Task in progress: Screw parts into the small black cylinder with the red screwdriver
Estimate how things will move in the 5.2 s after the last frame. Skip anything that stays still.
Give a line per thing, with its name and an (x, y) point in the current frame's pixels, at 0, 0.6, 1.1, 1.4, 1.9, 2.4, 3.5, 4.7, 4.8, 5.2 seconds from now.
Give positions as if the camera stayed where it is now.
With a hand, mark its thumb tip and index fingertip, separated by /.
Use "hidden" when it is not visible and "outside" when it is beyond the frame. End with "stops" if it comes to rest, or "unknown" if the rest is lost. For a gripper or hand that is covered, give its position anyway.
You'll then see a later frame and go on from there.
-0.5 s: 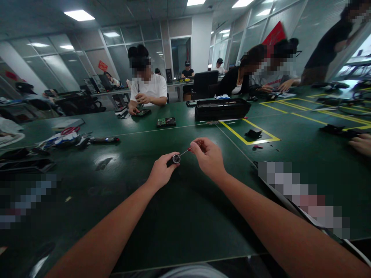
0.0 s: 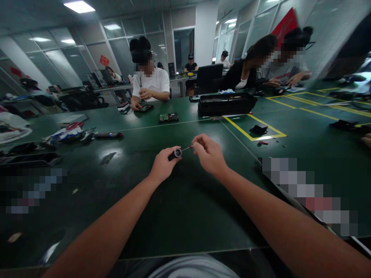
red screwdriver: (191, 147) (192, 149) (190, 146) (191, 148) (191, 147) (201, 142) (192, 146) (198, 142) stops
right hand: (193, 143)/(191, 146) (196, 141)/(192, 137) (193, 142)/(192, 141) (195, 139)/(192, 142) (196, 142)/(193, 140) (211, 133)/(207, 138) (195, 139)/(193, 145) (206, 133)/(202, 138) (203, 134)/(200, 138) (202, 134)/(199, 139)

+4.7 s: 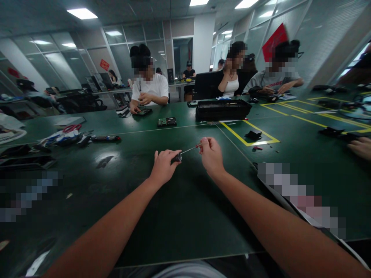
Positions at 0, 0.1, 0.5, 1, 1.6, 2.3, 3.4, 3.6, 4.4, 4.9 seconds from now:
red screwdriver: (196, 147) (195, 147) (195, 147) (192, 149) (194, 151) (197, 147) (194, 147) (193, 147) (191, 152) (204, 145)
right hand: (203, 138)/(200, 142) (201, 138)/(198, 143) (200, 139)/(197, 143) (196, 141)/(193, 145) (197, 141)/(193, 145) (204, 137)/(200, 142) (197, 138)/(196, 144) (196, 139)/(195, 144) (196, 143)/(191, 142) (212, 136)/(209, 141)

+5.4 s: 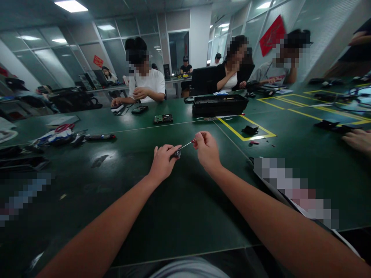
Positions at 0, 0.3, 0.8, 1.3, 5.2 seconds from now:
small black cylinder: (176, 154) (176, 155) (171, 150) hidden (25, 200)
red screwdriver: (192, 142) (192, 143) (206, 142) (205, 141) (196, 137)
small round metal insert: (179, 154) (180, 156) (188, 155) (189, 155) hidden
left hand: (176, 156)/(181, 146) (176, 158)/(181, 148) (175, 152)/(175, 143) (190, 156)/(189, 151) (31, 193)/(33, 186)
right hand: (197, 133)/(194, 137) (196, 134)/(195, 138) (198, 133)/(197, 129) (197, 134)/(195, 130) (193, 136)/(191, 135)

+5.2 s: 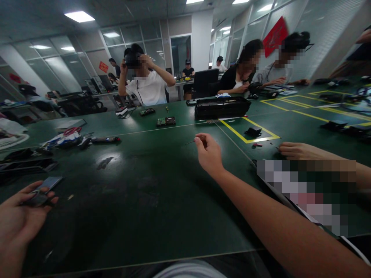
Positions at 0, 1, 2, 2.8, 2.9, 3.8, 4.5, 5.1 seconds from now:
small black cylinder: (38, 199) (173, 157) stops
red screwdriver: (199, 139) (192, 146) (191, 147) (190, 149) (190, 149) (190, 150) (191, 150) (196, 145)
left hand: (44, 193)/(46, 186) (175, 160)/(179, 151) (177, 159)/(178, 149) stops
right hand: (196, 138)/(194, 137) (195, 139)/(193, 143) (192, 139)/(193, 143) (191, 141)/(189, 146) (192, 141)/(189, 143) (193, 142)/(189, 141) (194, 140)/(190, 143) (205, 135)/(202, 140)

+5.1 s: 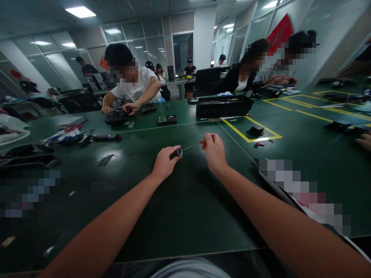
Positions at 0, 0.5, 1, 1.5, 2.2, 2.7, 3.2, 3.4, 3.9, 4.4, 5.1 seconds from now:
right hand: (208, 133)/(204, 138) (200, 135)/(198, 139) (196, 139)/(193, 142) (195, 137)/(191, 141) (206, 135)/(202, 140) (200, 134)/(198, 141) (198, 135)/(197, 143) (197, 137)/(196, 140) (198, 137)/(193, 143) (207, 135)/(205, 140) (200, 136)/(197, 140)

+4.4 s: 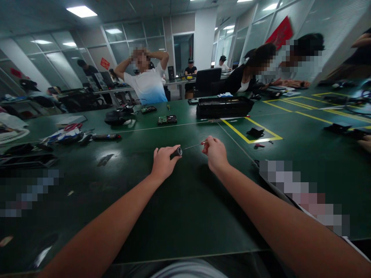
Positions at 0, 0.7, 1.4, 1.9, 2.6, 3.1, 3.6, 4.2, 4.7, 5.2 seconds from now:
red screwdriver: (200, 144) (195, 145) (196, 145) (196, 146) (195, 145) (193, 149) (198, 146) (195, 146) (195, 145) (192, 146)
right hand: (208, 136)/(205, 141) (201, 137)/(198, 141) (201, 137)/(199, 142) (202, 138)/(199, 142) (200, 137)/(198, 143) (199, 138)/(193, 146) (206, 138)/(203, 143) (200, 137)/(198, 142) (200, 136)/(197, 141) (195, 139)/(194, 144)

